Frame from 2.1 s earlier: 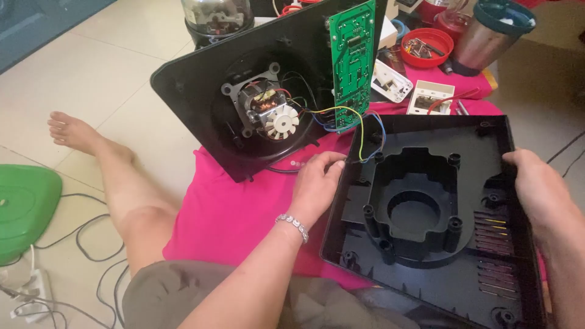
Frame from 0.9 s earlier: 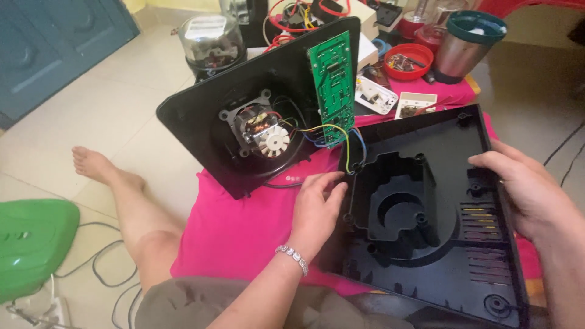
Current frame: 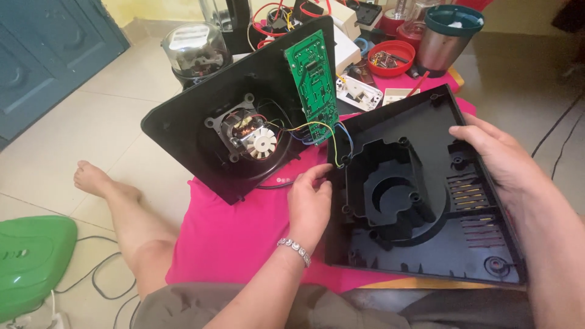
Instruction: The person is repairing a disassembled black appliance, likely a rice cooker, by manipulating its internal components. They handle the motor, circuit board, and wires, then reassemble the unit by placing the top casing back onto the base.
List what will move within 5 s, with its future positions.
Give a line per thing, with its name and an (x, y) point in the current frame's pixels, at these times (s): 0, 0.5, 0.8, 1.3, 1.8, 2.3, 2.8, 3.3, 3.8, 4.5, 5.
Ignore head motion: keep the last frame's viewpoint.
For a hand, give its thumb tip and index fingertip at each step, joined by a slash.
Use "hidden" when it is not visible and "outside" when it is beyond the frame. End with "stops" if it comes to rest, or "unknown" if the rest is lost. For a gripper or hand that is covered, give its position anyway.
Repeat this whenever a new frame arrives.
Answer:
black plastic appliance base cover: (416, 192) (420, 189) (422, 177) (424, 174) (422, 174) (423, 172) (434, 169) (437, 163) (435, 163) (413, 169) (411, 163)
left hand: (326, 186)/(329, 169) (329, 181)/(329, 166) (330, 178)/(328, 162) (310, 185)/(306, 167) (233, 189)/(227, 194) (216, 165)/(205, 157) (211, 150)/(209, 144) (209, 150)/(205, 140) (213, 152)/(192, 133) (218, 159)/(186, 141) (225, 162)/(189, 146)
right hand: (459, 133)/(453, 118) (462, 172)/(453, 140) (463, 158)/(448, 122) (463, 141)/(476, 132) (465, 167)/(460, 166) (472, 171)/(466, 138) (490, 162)/(475, 125) (488, 154)/(480, 124) (488, 151)/(482, 129) (450, 142)/(440, 132) (302, 141)/(297, 137)

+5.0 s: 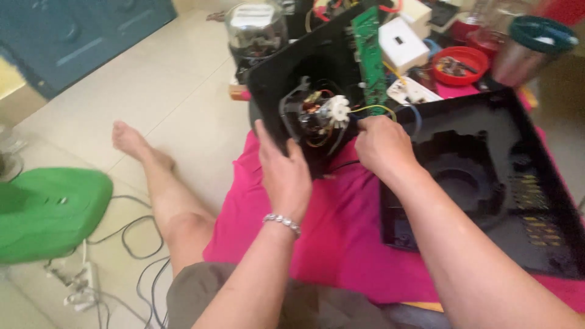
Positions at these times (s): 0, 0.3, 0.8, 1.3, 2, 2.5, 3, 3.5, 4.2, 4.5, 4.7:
right hand: (369, 134)/(361, 129) (368, 137)/(369, 130) (362, 139)/(351, 125) (360, 140)/(356, 125) (355, 145)/(361, 128) (376, 128)/(382, 134) (364, 124)/(369, 128) (361, 126)/(362, 132) (364, 129)/(362, 129) stops

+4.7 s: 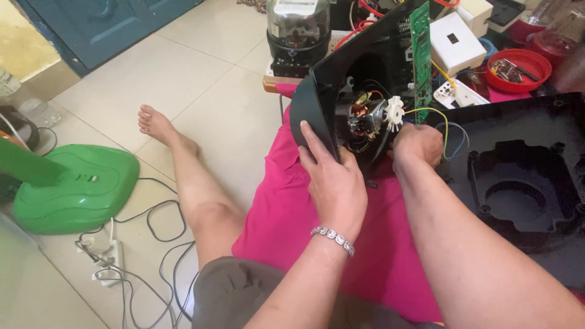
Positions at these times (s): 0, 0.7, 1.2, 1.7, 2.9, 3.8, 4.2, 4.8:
left hand: (340, 152)/(300, 123) (337, 151)/(297, 122) (338, 151)/(299, 122) (337, 149)/(299, 120) (337, 149)/(298, 121) (338, 152)/(299, 123) (330, 138)/(296, 110) (330, 136)/(296, 111)

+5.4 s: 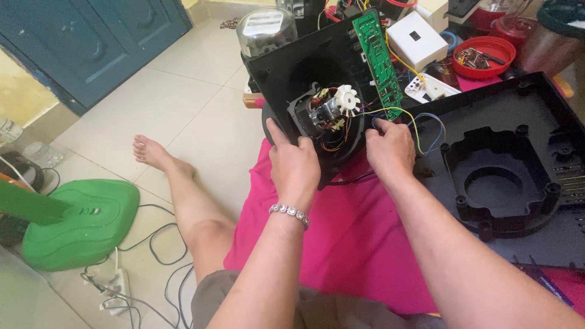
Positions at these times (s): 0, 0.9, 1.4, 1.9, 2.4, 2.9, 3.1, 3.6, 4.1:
black appliance housing with motor and green circuit board: (322, 94) (318, 95) (322, 96) (322, 98) (319, 97) (326, 104) (326, 107) (337, 109) (343, 104)
black plastic appliance base cover: (501, 174) (501, 174) (501, 174) (501, 174) (501, 174) (501, 174) (501, 174) (501, 174) (526, 175)
left hand: (300, 141)/(268, 122) (298, 140)/(264, 120) (302, 141)/(268, 117) (303, 141)/(266, 116) (292, 142)/(262, 122) (308, 159)/(268, 135) (306, 154)/(268, 136) (323, 175)/(277, 153) (394, 162)/(394, 153)
right hand: (373, 132)/(374, 123) (365, 135)/(376, 120) (370, 143)/(373, 124) (449, 94)/(430, 81) (433, 115)/(427, 118) (431, 108)/(426, 105) (444, 109)/(443, 95) (477, 114)/(472, 108) (455, 124)/(449, 121)

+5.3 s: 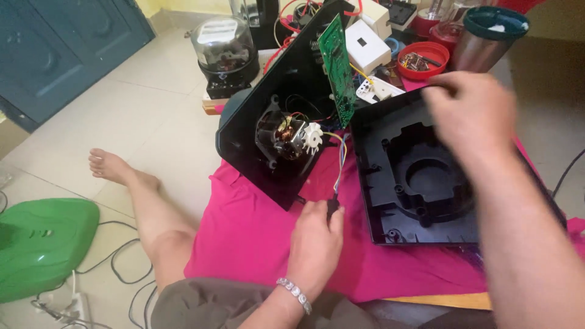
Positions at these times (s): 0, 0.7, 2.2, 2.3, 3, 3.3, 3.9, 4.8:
black appliance housing with motor and green circuit board: (285, 111) (285, 111) (220, 105) (217, 105) (225, 116) (241, 118) (285, 133) (280, 132)
black plastic appliance base cover: (443, 169) (450, 170) (366, 82) (357, 81) (343, 86) (353, 69) (261, 52) (261, 52)
left hand: (340, 212)/(334, 217) (267, 172)/(207, 168) (185, 171)/(190, 172) (183, 167)/(190, 169) (185, 172)/(193, 174) (195, 177)/(202, 173) (229, 172)/(241, 177) (224, 165)/(230, 169)
right hand: (433, 92)/(438, 81) (504, 164)/(505, 163) (365, 102)/(389, 104) (342, 93)/(370, 97) (310, 113)/(331, 111) (313, 110)/(308, 116) (402, 198)/(398, 190) (399, 200)/(404, 185)

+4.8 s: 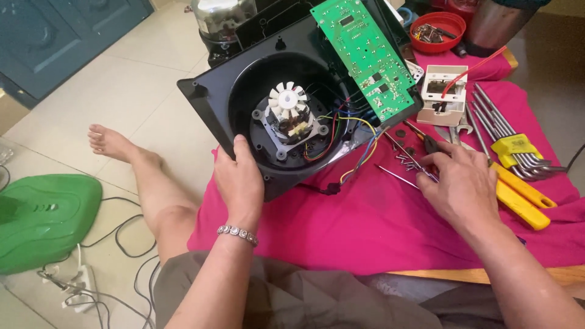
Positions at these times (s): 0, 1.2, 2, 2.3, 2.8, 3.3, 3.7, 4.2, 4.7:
black appliance housing with motor and green circuit board: (297, 105) (300, 102) (299, 101) (301, 101) (300, 102) (308, 105) (314, 109) (320, 111) (320, 108)
left hand: (239, 141)/(245, 145) (239, 141)/(241, 148) (241, 144)/(246, 148) (243, 143)/(248, 147) (243, 147)/(250, 152) (223, 107)/(232, 135) (226, 122)/(242, 132) (227, 136)/(243, 137) (228, 128)/(245, 132)
right hand: (421, 178)/(426, 163) (399, 166)/(410, 148) (416, 109)/(419, 98) (415, 117)/(422, 99) (423, 102)/(428, 87) (429, 128)/(421, 110) (435, 139)/(426, 119) (448, 120)/(432, 112) (449, 116)/(434, 107)

